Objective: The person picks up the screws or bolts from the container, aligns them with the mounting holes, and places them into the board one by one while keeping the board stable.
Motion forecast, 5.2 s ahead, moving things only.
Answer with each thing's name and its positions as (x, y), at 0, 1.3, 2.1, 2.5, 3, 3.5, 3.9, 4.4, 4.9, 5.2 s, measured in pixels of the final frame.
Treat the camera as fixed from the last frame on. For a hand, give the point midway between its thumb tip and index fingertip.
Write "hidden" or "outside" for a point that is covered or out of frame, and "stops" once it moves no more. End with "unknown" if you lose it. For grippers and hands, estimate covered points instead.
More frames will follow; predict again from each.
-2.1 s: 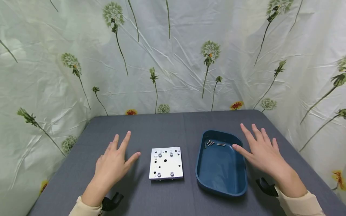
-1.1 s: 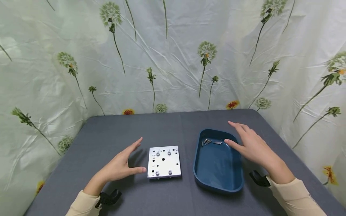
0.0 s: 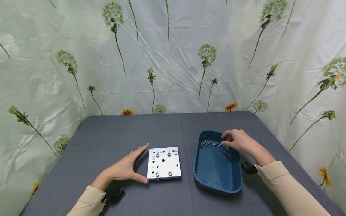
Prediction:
small silver screw: (217, 143) (217, 143) (212, 144) (211, 146) (211, 146) (210, 146) (210, 145) (210, 141) (212, 137) (210, 135)
right hand: (221, 143) (217, 148) (215, 149) (214, 150) (214, 150) (215, 149) (213, 148) (212, 145) (214, 141) (212, 138)

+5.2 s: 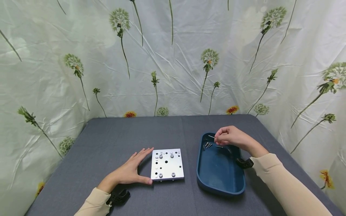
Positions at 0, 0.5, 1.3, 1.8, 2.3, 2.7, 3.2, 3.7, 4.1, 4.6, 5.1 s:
small silver screw: (212, 137) (206, 135) (194, 134) (186, 136) (178, 139) (175, 142) (169, 145) (163, 148) (160, 151) (157, 152) (156, 153)
right hand: (214, 140) (208, 138) (197, 138) (189, 138) (180, 139) (175, 141) (168, 143) (162, 145) (159, 149) (155, 152) (154, 152)

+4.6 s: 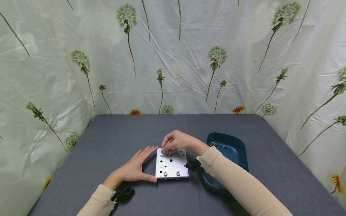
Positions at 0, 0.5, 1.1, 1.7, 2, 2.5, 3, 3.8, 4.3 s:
right hand: (160, 150) (159, 151) (159, 152) (160, 150) (162, 148) (170, 145) (181, 142) (199, 137) (209, 140)

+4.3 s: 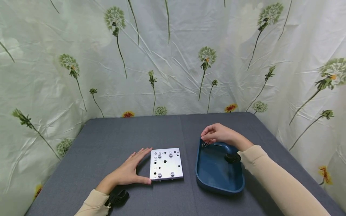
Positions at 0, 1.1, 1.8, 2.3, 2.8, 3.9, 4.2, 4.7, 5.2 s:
small silver screw: (217, 145) (217, 145) (216, 146) (213, 148) (212, 151) (209, 141) (208, 140) (203, 137) (194, 137)
right hand: (201, 139) (218, 148) (219, 150) (216, 151) (214, 154) (211, 142) (210, 140) (203, 138) (195, 137)

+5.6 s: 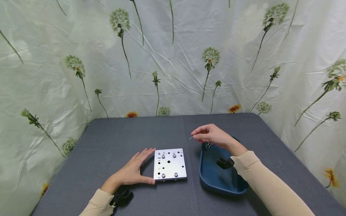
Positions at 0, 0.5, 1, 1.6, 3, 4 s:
small silver screw: (191, 138) (182, 140) (178, 142) (172, 146) (168, 151) (168, 152)
right hand: (191, 137) (181, 139) (176, 140) (171, 143) (166, 148) (165, 153)

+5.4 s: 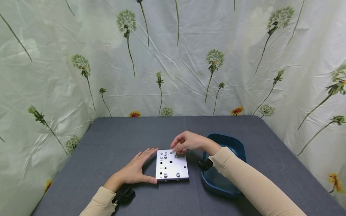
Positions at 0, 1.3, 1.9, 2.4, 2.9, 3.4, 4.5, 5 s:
right hand: (171, 151) (187, 144) (194, 142) (200, 141) (205, 142) (208, 143) (215, 147) (215, 149)

